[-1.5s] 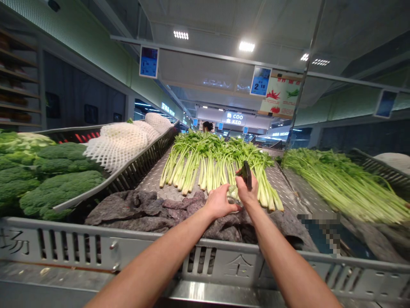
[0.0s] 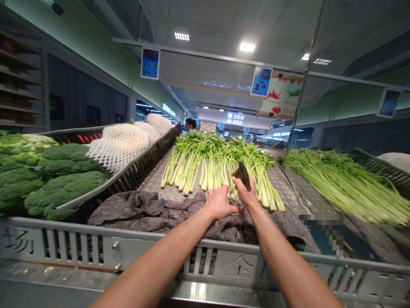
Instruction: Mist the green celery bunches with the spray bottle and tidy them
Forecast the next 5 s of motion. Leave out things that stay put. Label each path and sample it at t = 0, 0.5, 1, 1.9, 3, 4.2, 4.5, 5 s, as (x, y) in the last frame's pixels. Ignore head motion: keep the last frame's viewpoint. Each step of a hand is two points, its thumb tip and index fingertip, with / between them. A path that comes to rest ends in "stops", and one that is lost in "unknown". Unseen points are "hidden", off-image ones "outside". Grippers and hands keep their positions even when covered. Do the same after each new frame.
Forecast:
clear spray bottle with black trigger head: (239, 188) (238, 188) (240, 187) (242, 185) (244, 188) (260, 194) (266, 196) (264, 197)
left hand: (242, 211)/(230, 191) (242, 213)/(231, 194) (241, 210)/(232, 187) (241, 205)/(232, 187) (242, 208)/(232, 189) (224, 181)/(219, 175) stops
right hand: (236, 179)/(233, 172) (235, 181)/(231, 176) (239, 177)/(238, 173) (241, 174)/(241, 173) (244, 175)/(244, 173) (259, 180)/(258, 179) (267, 182)/(269, 180) (266, 182)/(267, 180)

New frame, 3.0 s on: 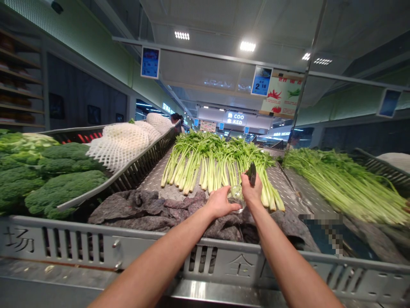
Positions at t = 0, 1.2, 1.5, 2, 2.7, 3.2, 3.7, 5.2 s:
clear spray bottle with black trigger head: (243, 187) (260, 193) (265, 196) (264, 197) (260, 196) (257, 190) (248, 187) (235, 189)
left hand: (241, 207)/(232, 189) (224, 181)/(219, 175) (223, 179)/(220, 175) (223, 180)/(221, 176) (222, 179)/(220, 177) (215, 176)/(214, 173) (209, 174)/(208, 172) (237, 205)/(231, 193)
right hand: (244, 174)/(244, 173) (258, 179)/(258, 179) (267, 181)/(269, 180) (266, 182)/(267, 180) (257, 183)/(256, 181) (259, 175)/(258, 172) (248, 174)/(248, 172) (234, 177)/(231, 173)

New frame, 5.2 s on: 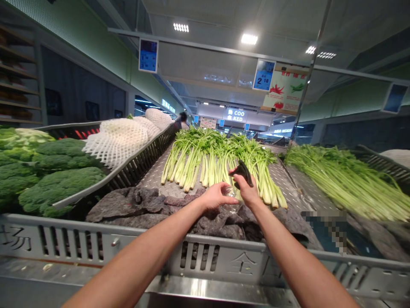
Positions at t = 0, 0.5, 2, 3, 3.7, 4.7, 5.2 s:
clear spray bottle with black trigger head: (238, 186) (242, 184) (238, 189) (239, 189) (230, 187) (222, 189) (209, 190)
left hand: (240, 203)/(233, 190) (238, 207)/(232, 187) (204, 167)/(203, 166) (203, 168)/(203, 167) (190, 168)/(190, 166) (214, 195)/(213, 183) (215, 193)/(211, 172)
right hand: (236, 174)/(233, 170) (241, 171)/(239, 167) (236, 181)/(232, 175) (237, 180)/(234, 175) (229, 173)/(228, 169) (224, 174)/(226, 171) (201, 186)/(207, 169)

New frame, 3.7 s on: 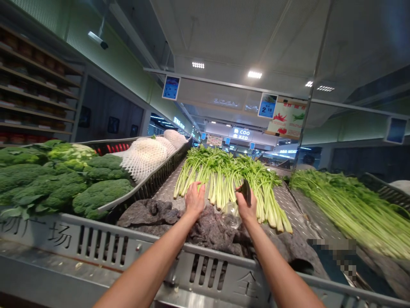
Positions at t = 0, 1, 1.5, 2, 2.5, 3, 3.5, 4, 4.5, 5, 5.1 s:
clear spray bottle with black trigger head: (238, 205) (230, 206) (219, 207) (212, 202) (207, 206) (208, 206) (204, 203) (203, 202) (205, 202) stops
left hand: (203, 185)/(202, 183) (223, 212)/(222, 200) (224, 210)/(220, 190) (217, 199)/(217, 196) (218, 202)/(212, 197) (217, 205)/(215, 193) (213, 197)/(211, 189) (210, 195)/(207, 186) (215, 196)/(212, 189) stops
right hand: (238, 193)/(237, 189) (233, 193)/(234, 190) (213, 202)/(218, 187) (228, 224)/(230, 222) (230, 219)/(227, 214) (227, 207)/(229, 190) (239, 204)/(240, 197) (243, 203)/(243, 199) (253, 199)/(254, 192) stops

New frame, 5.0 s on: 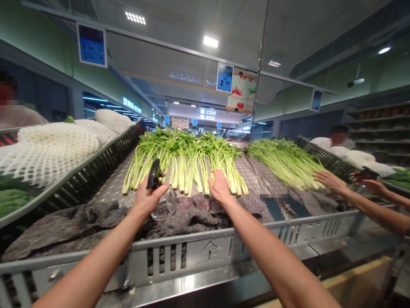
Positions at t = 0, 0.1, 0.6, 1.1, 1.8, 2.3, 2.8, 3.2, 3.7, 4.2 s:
clear spray bottle with black trigger head: (159, 192) (159, 191) (158, 195) (165, 189) (169, 191) (164, 191) stops
left hand: (168, 183)/(165, 176) (169, 184)/(166, 176) (168, 187)/(167, 177) (172, 183)/(171, 176) (176, 186)/(177, 177) (172, 184)/(172, 176) (173, 185)/(173, 176) (174, 185)/(173, 176) (174, 184)/(175, 175) (174, 185)/(173, 172)
right hand: (211, 177)/(211, 171) (212, 177)/(212, 171) (220, 175)/(221, 171) (218, 177)/(217, 175) (218, 177)/(217, 176) (217, 177)/(217, 176) (212, 177)/(211, 173) (212, 177)/(211, 174) (212, 177)/(211, 174) (213, 177)/(210, 178)

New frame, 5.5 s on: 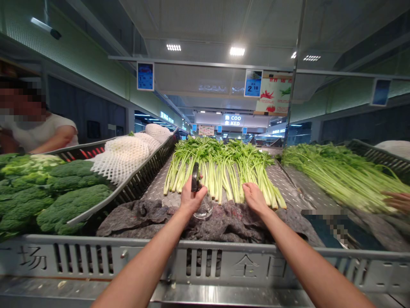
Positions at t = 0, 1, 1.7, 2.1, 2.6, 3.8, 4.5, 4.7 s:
left hand: (205, 188)/(203, 179) (214, 195)/(214, 182) (206, 189)/(204, 180) (204, 188)/(202, 180) (202, 187)/(199, 179) (209, 193)/(208, 184) (212, 195)/(212, 183) (213, 195)/(214, 183)

